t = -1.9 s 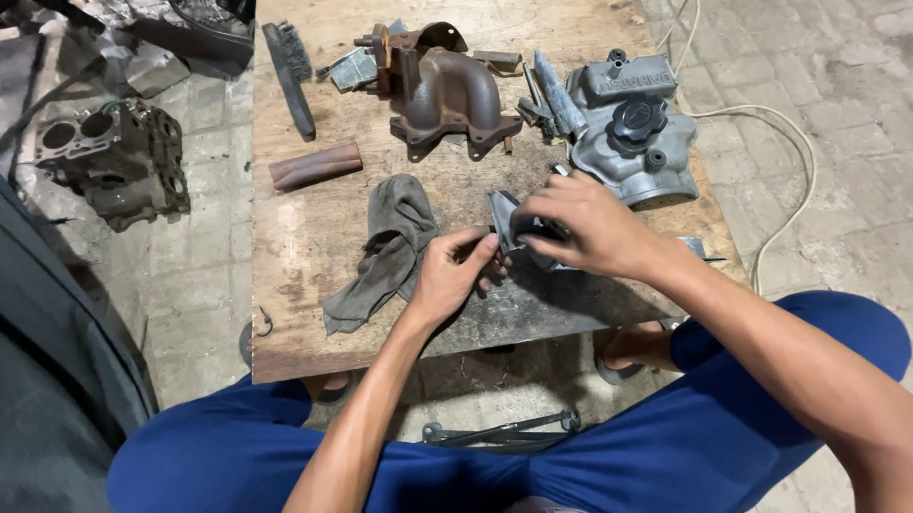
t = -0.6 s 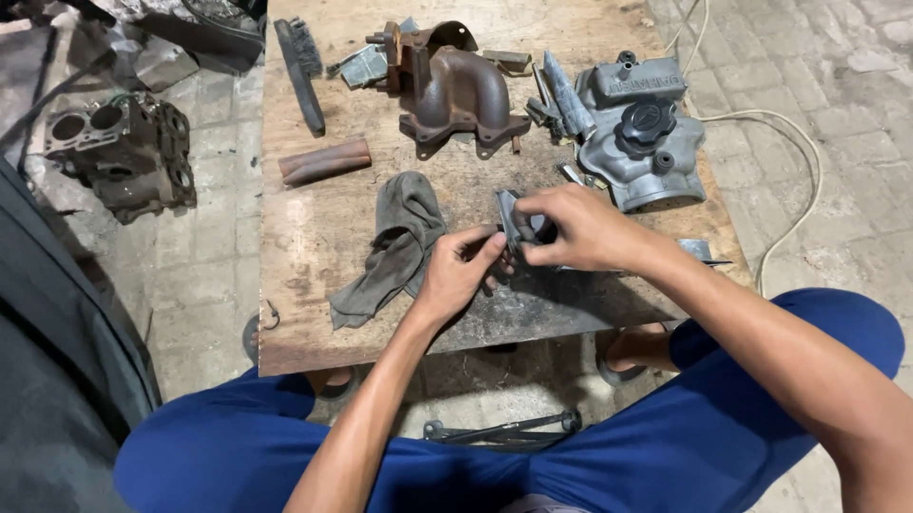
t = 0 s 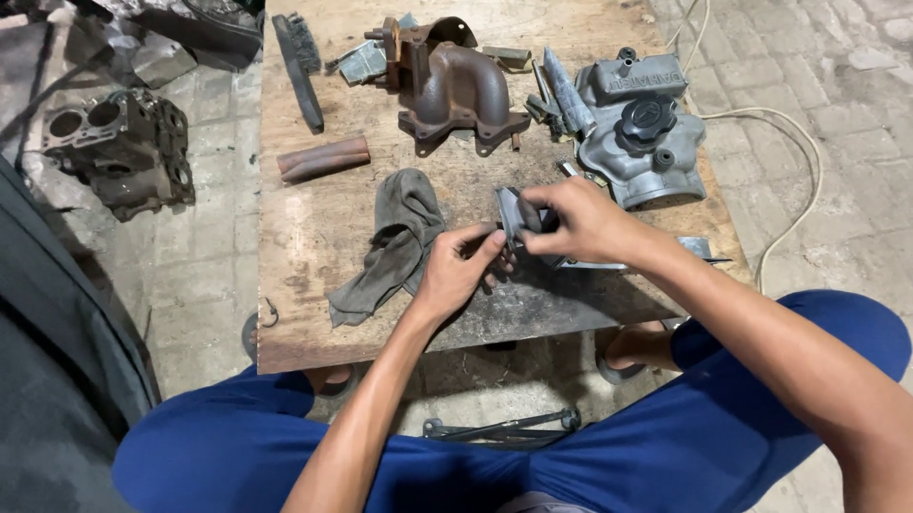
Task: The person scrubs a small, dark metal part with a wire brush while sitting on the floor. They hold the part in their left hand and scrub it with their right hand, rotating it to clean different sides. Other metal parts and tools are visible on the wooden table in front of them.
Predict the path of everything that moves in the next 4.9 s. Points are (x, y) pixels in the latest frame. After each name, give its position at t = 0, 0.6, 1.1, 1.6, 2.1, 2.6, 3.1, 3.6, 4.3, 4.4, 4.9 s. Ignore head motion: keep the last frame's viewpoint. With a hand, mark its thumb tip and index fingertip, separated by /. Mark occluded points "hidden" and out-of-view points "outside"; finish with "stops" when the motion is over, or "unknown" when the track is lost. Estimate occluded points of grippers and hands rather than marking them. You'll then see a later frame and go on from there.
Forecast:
grey metal engine mount bracket: (544, 232) (542, 231) (540, 237) (547, 250) (549, 251) (550, 252) (551, 252) (543, 232) (549, 254) stops
right hand: (524, 244)/(539, 232) (525, 233)/(536, 229) (534, 251)/(533, 228) (544, 239)/(524, 198) (526, 232)/(530, 203) (532, 235)/(522, 200) (542, 240)/(529, 207) (534, 240)/(532, 212) stops

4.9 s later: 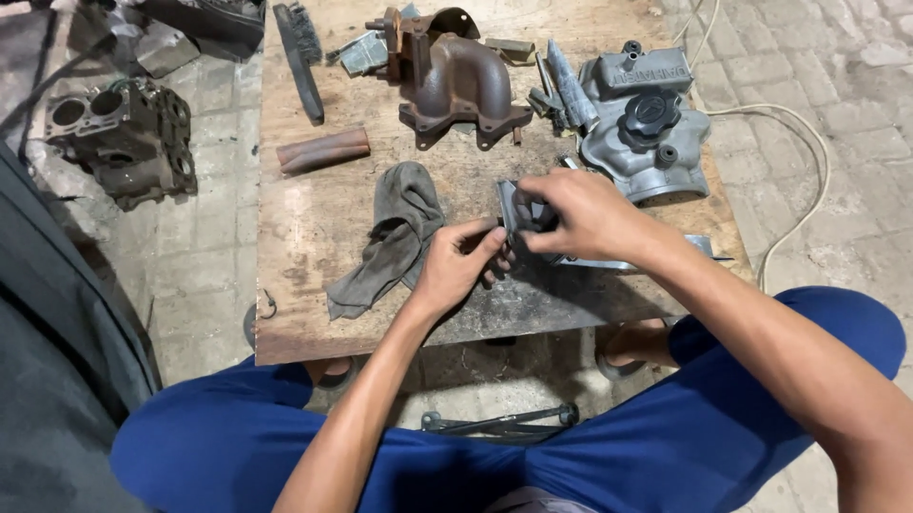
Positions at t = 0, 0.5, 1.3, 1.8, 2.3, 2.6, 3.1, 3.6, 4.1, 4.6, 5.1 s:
grey metal engine mount bracket: (546, 254) (547, 254) (546, 252) (548, 252) (556, 242) (558, 236) (558, 240) (555, 249) (523, 230) stops
small dark piece of sandpaper: (524, 211) (527, 208) (530, 208) (523, 205) (539, 199) (545, 169) (534, 195) (531, 209) (532, 219) (526, 215) (523, 217)
right hand: (530, 235)/(534, 212) (529, 235)/(528, 196) (526, 235)/(527, 197) (527, 231)/(522, 190) (530, 218)/(530, 185) (538, 184)/(535, 147) (534, 208)/(523, 189) (536, 224)/(536, 207) (529, 235)/(541, 226) (527, 233)/(528, 212) (528, 236)/(523, 215)

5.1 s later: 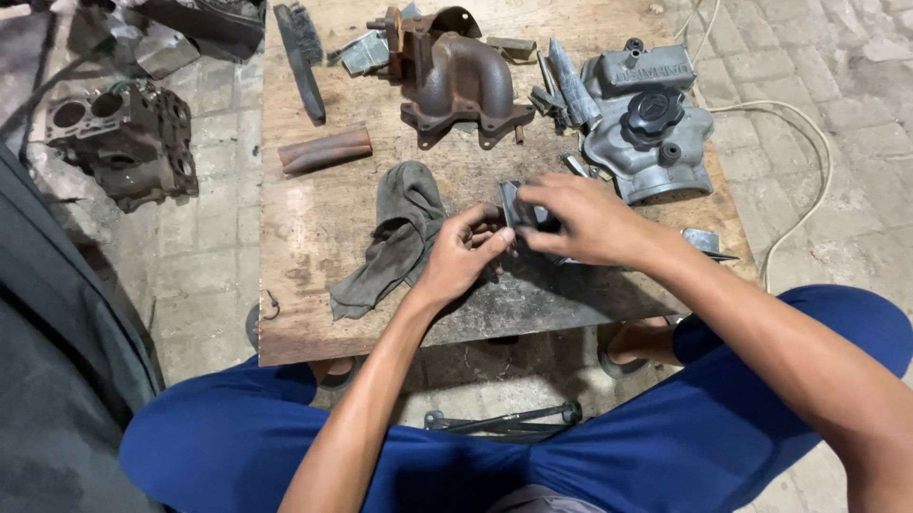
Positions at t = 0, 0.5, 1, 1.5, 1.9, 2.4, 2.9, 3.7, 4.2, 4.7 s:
grey metal engine mount bracket: (531, 228) (548, 251) (550, 248) (562, 237) stops
small dark piece of sandpaper: (525, 214) (529, 202) (529, 194) (544, 184) (541, 204) (522, 186) (516, 179) (517, 179) (545, 145) (527, 175)
right hand: (530, 233)/(525, 212) (521, 220)/(528, 202) (524, 207)/(529, 195) (555, 191)/(543, 173) (540, 225)/(545, 199) (525, 204)/(519, 176) (514, 197)/(519, 188) (509, 198)/(521, 191) (540, 147)/(537, 140) (524, 202)/(517, 193)

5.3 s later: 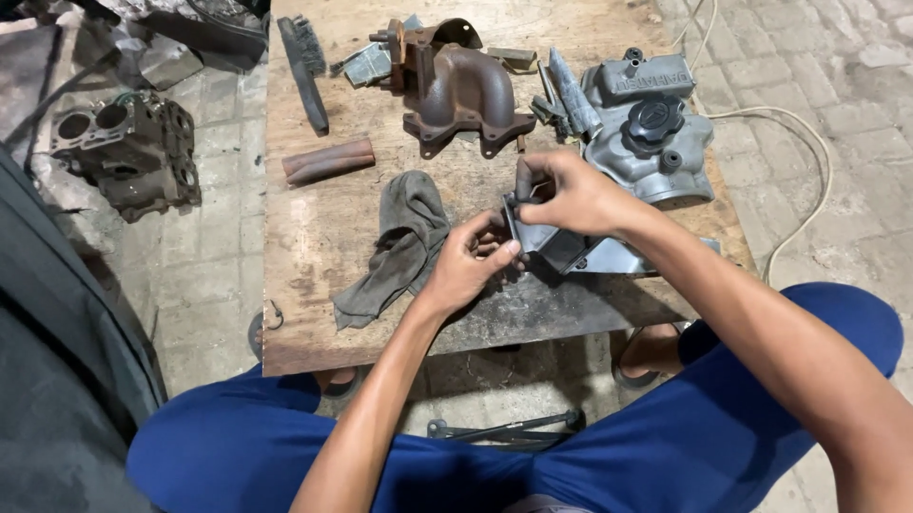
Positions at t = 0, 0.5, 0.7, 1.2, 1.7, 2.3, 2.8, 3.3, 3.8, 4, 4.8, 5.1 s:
right hand: (524, 213)/(525, 199) (526, 213)/(511, 203) (520, 201)/(518, 200) (517, 205)/(513, 187) (520, 204)/(514, 194) (513, 201)/(513, 194) (513, 202)/(515, 194) (518, 200)/(515, 189) (515, 204)/(515, 187) (520, 206)/(519, 189) (518, 192)/(515, 182) (513, 194)/(513, 184)

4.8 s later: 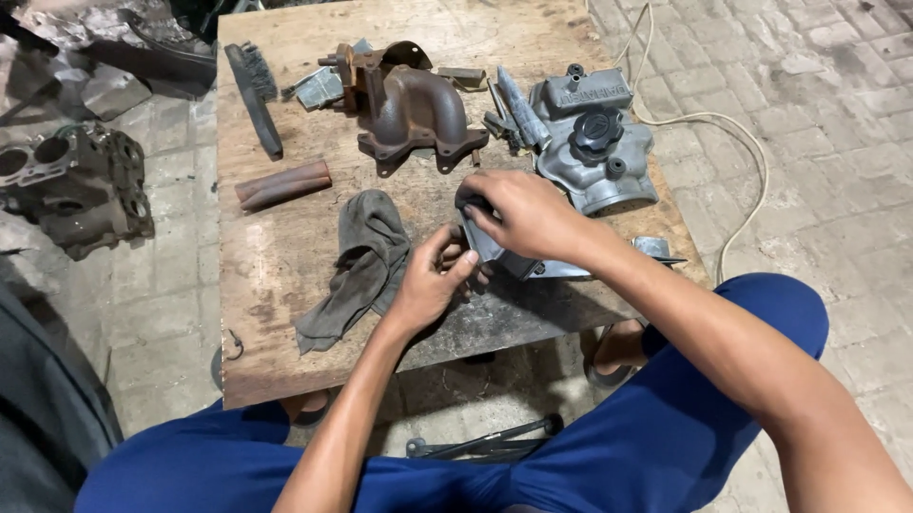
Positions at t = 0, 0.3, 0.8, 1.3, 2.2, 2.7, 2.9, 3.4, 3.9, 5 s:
right hand: (475, 207)/(472, 197) (471, 209)/(472, 199) (480, 211)/(474, 206) (472, 212)/(466, 202) (479, 210)/(474, 198) (469, 220)/(469, 209) (478, 223)/(472, 214) (481, 230)/(476, 215) (473, 223)/(482, 211) (467, 229)/(477, 222)

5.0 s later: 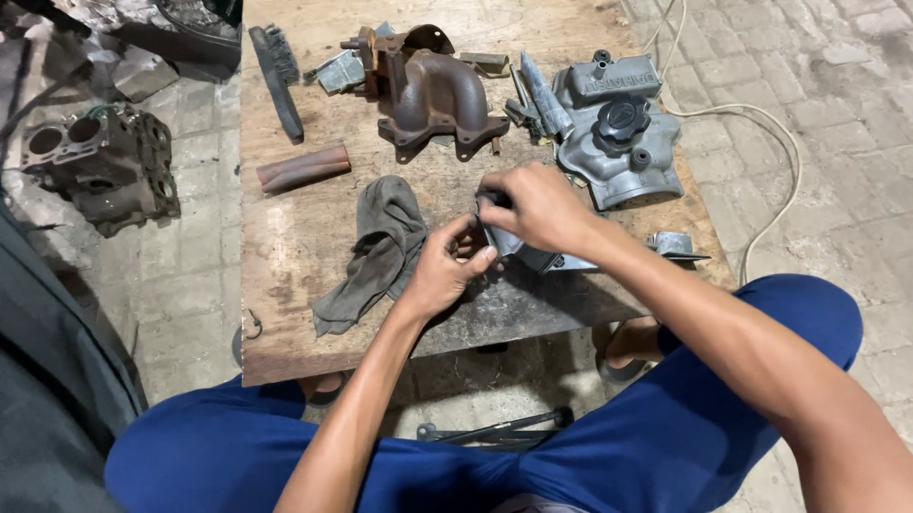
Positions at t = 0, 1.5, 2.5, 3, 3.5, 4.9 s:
right hand: (483, 218)/(493, 212) (500, 227)/(491, 213) (503, 219)/(498, 205) (505, 222)/(508, 205) (492, 219)/(496, 205) (498, 228)/(495, 216)

